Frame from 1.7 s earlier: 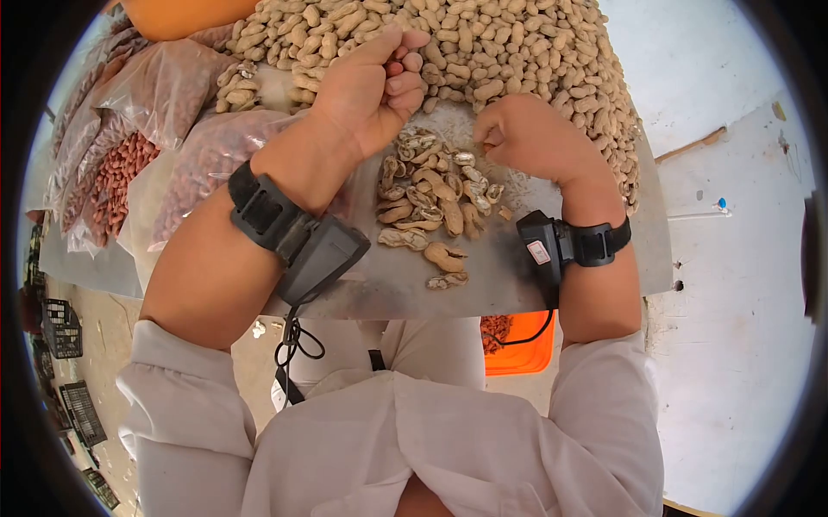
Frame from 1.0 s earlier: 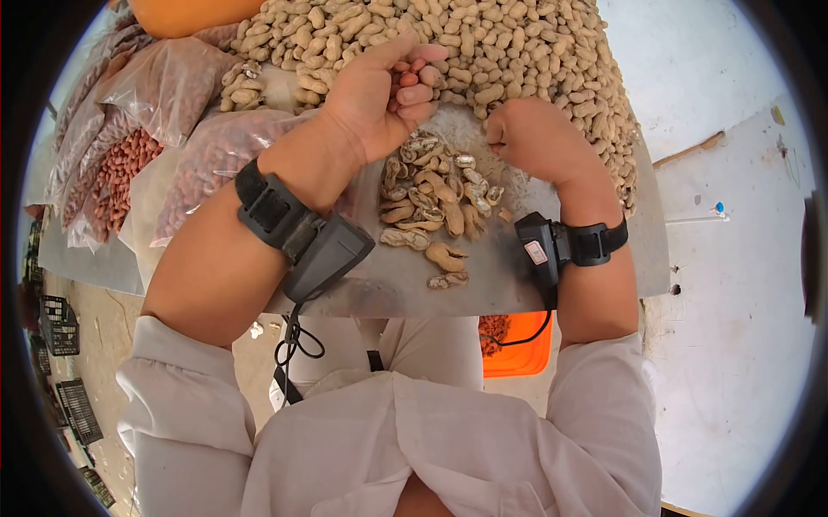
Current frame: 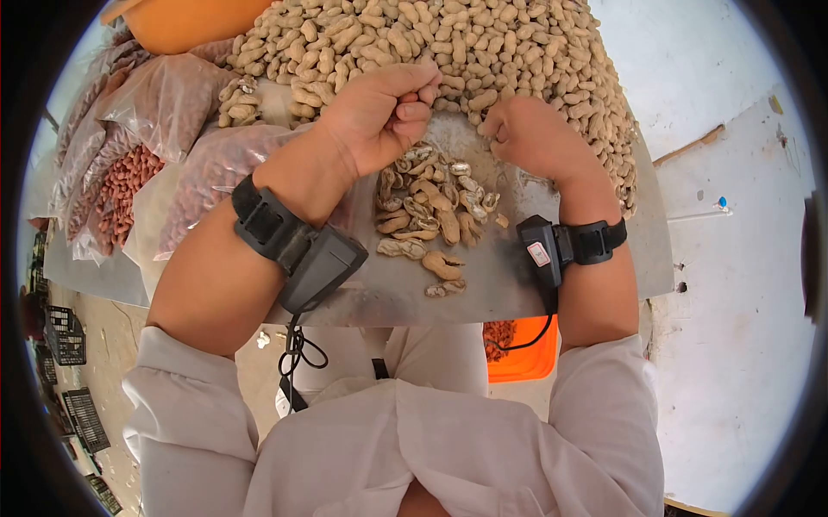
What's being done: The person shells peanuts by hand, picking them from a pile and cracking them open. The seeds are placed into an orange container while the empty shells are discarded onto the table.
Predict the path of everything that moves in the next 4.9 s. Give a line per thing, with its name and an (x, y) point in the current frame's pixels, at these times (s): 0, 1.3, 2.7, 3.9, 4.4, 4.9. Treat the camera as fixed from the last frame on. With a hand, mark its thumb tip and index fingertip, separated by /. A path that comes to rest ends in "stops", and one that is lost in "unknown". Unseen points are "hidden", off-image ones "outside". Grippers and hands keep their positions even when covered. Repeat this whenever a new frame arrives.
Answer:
peanut pod with red kernel: hidden (457, 86) (462, 76) (454, 83) (425, 216) (425, 216)
left hand: (428, 64)/(440, 75) (460, 91)/(455, 90) (440, 67)/(453, 83) (424, 61)/(441, 66) (407, 49)/(424, 55) (412, 52)/(430, 56)
right hand: (502, 143)/(497, 128) (460, 104)/(459, 89) (478, 83)/(465, 61) (480, 85)/(463, 79) (473, 139)/(459, 123) (510, 135)/(506, 120)

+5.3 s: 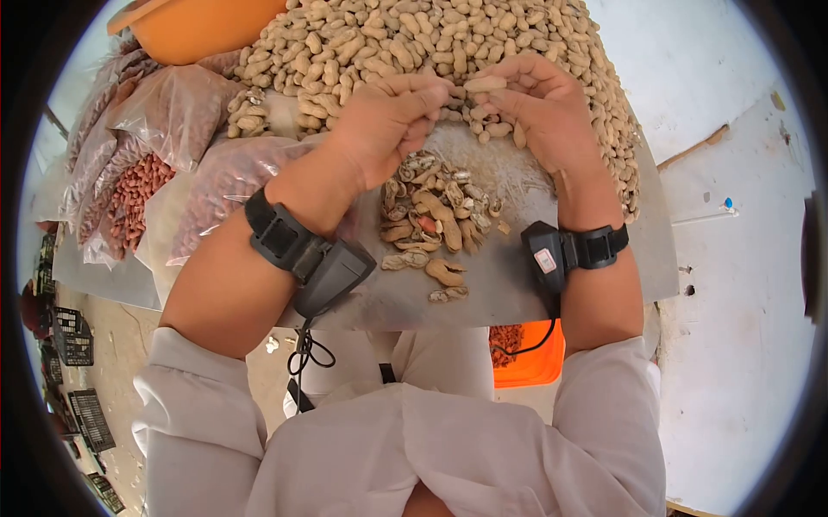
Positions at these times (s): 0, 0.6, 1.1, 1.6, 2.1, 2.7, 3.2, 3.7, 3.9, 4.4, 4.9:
peanut pod: (485, 84) (449, 89) (457, 89) (447, 74) hidden hidden hidden hidden hidden hidden hidden
peanut pod: hidden hidden hidden hidden hidden (493, 133) (455, 81) (448, 87) (447, 91) (448, 93) (452, 84)
handful of red peanut kernels: (405, 98) (411, 96) (406, 93) (416, 114) (391, 100) (396, 105) (404, 94) (412, 92) stops
left hand: (443, 87)/(452, 85) (447, 100)/(452, 95) (448, 93)/(453, 88) (425, 74)/(444, 94) (401, 64)/(417, 77) (407, 66)/(425, 77) (442, 89)/(448, 78) (449, 86)/(450, 83) (446, 91)/(447, 90) (446, 88)/(447, 91) (436, 80)/(445, 86)
right hand: (491, 92)/(490, 78) (462, 101)/(457, 104) (471, 85)/(457, 95) (473, 83)/(464, 72) (481, 123)/(472, 107) (507, 136)/(501, 127) (480, 82)/(471, 71) (457, 105)/(455, 93) (455, 107)/(455, 101) (453, 105)/(453, 109) (469, 85)/(457, 84)

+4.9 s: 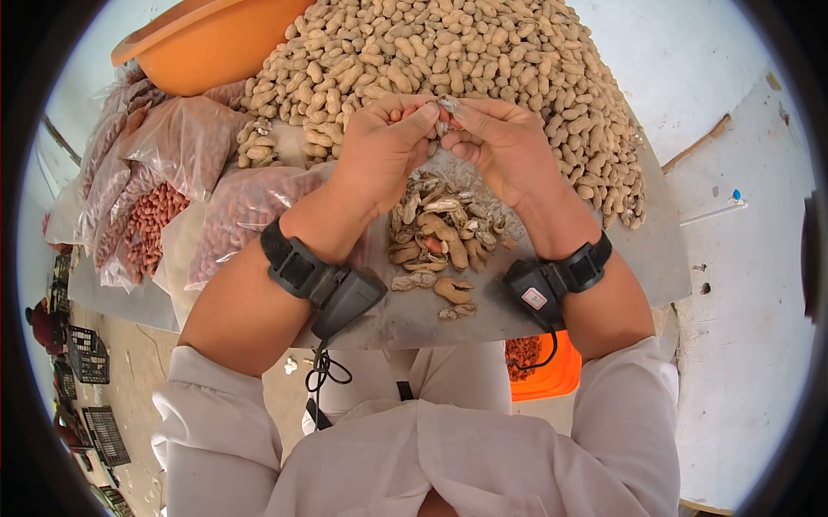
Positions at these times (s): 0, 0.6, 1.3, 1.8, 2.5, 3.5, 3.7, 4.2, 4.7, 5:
handful of red peanut kernels: (406, 115) (411, 139) (400, 128) (432, 181) (480, 266) (424, 275) (361, 249) (312, 330) (312, 330) hidden
clear plastic bag of kernels: (250, 216) (250, 216) (250, 216) (250, 216) (250, 216) (304, 242) (300, 235) (282, 235) (292, 240) (302, 246)
left hand: (431, 106)/(439, 110) (419, 111)/(427, 124) (407, 96)/(419, 109) (421, 59)/(433, 80) (514, 177)/(509, 159) (343, 214)/(329, 202) (317, 202)/(313, 189) (273, 187)/(269, 185) (317, 204)/(300, 200) (372, 200)/(361, 183)
right hand: (463, 108)/(451, 107) (451, 124)/(452, 109) (466, 156)/(460, 154) (498, 80)/(440, 88) (511, 202)/(477, 182) (466, 185)/(413, 189) (403, 153)/(356, 172) (353, 154)/(328, 156) (451, 255)/(437, 244) (451, 261)/(443, 253)

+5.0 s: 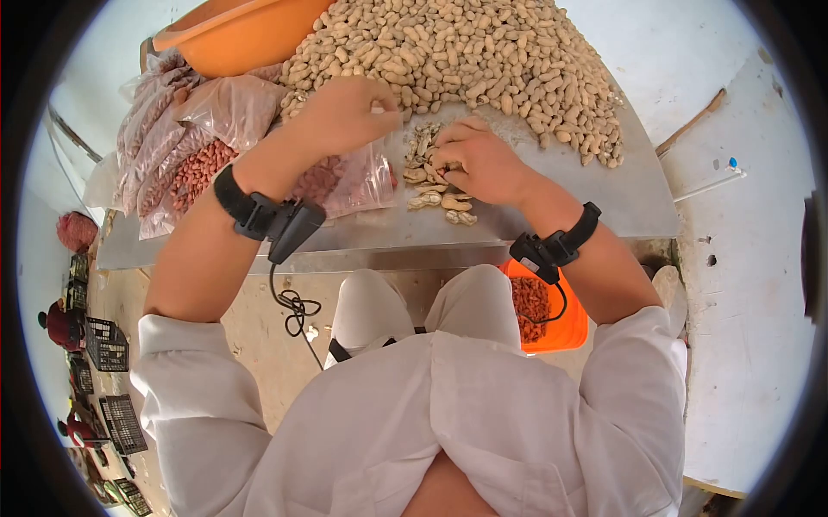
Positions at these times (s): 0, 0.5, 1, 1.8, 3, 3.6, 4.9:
peanut pod with red kernel: hidden (455, 144) (449, 102) (459, 92) (456, 96) (460, 90) (461, 88)
clear plastic bag of kernels: (336, 178) (298, 158) stops
left hand: (395, 118)/(387, 112) (443, 53)/(451, 49) (415, 61)/(427, 58) (456, 99)/(458, 92) (454, 102)/(455, 97) (450, 95)/(454, 91) (446, 90)/(451, 85)
right hand: (453, 175)/(446, 167) (463, 149)/(458, 146) (455, 102)/(445, 97) (469, 101)/(465, 89) (469, 100)/(469, 97) (472, 96)/(473, 90) (475, 93)/(476, 87)

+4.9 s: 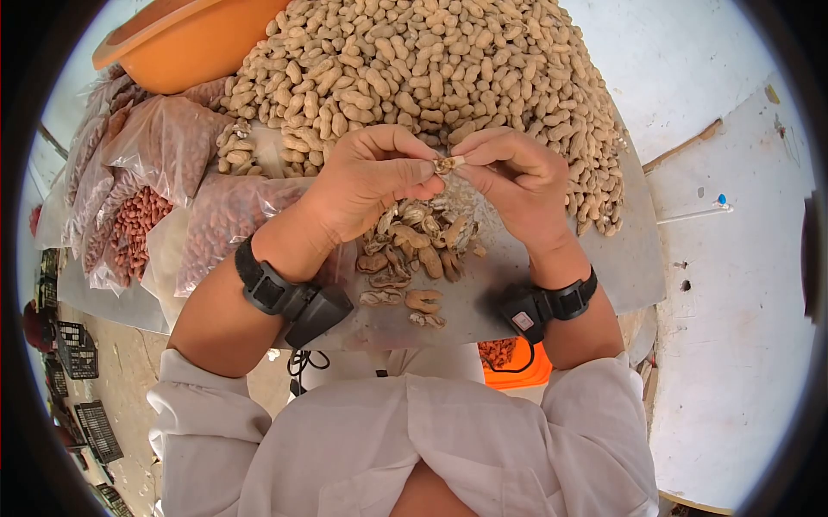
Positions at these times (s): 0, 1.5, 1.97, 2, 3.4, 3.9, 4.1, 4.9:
peanut pod: hidden hidden (453, 137) (453, 136) (420, 130) (419, 131) (421, 125) (442, 145)
left hand: (424, 165)/(432, 155) (390, 126)/(409, 130) (385, 117)/(405, 121) (386, 117)/(406, 120) (419, 140)/(422, 132) (415, 135)/(421, 133) (414, 135)/(420, 124) (425, 154)/(442, 139)
right hand: (464, 170)/(468, 163) (465, 183)/(461, 176) (469, 138)/(459, 127) (468, 138)/(459, 127) (432, 148)/(425, 140) (427, 144)/(420, 149) (432, 135)/(419, 140) (451, 127)/(437, 131)

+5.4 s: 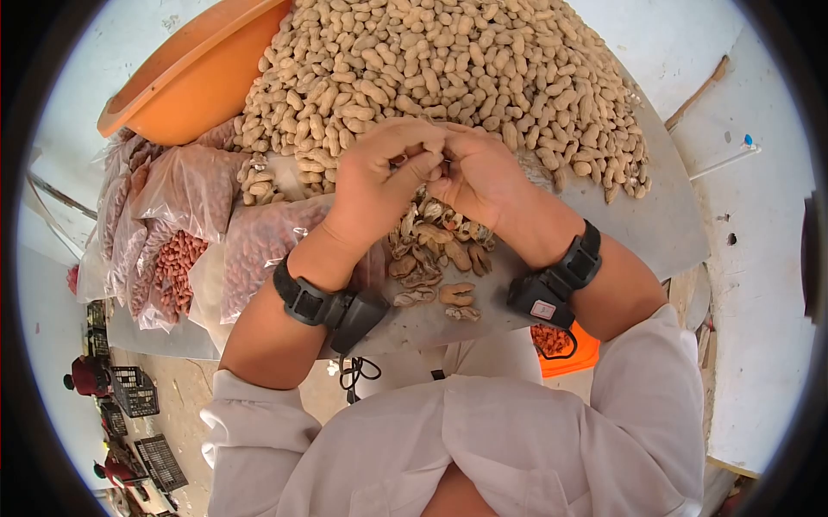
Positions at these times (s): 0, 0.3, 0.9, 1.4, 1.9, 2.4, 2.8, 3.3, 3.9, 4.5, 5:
peanut pod: (437, 158) (424, 139) hidden hidden hidden hidden hidden hidden hidden hidden hidden
peanut pod: hidden hidden hidden hidden (497, 123) (419, 125) (417, 132) (412, 126) (415, 123) (424, 119) (430, 115)
left hand: (427, 159)/(438, 140) (410, 141)/(416, 129) (393, 119)/(430, 136) (383, 117)/(404, 127) (399, 127)/(413, 125) (413, 131)/(419, 117) (411, 134)/(421, 137) (406, 128)/(414, 138) (410, 129)/(424, 136) (402, 127)/(418, 134) (392, 121)/(415, 116)
right hand: (434, 137)/(423, 133) (435, 129)/(426, 140) (462, 111)/(442, 102) (510, 125)/(503, 115) (502, 130)/(496, 120) (432, 129)/(436, 125) (429, 146)/(412, 119) (427, 137)/(413, 115) (430, 129)/(410, 112) (440, 121)/(422, 112) (436, 124)/(423, 117)

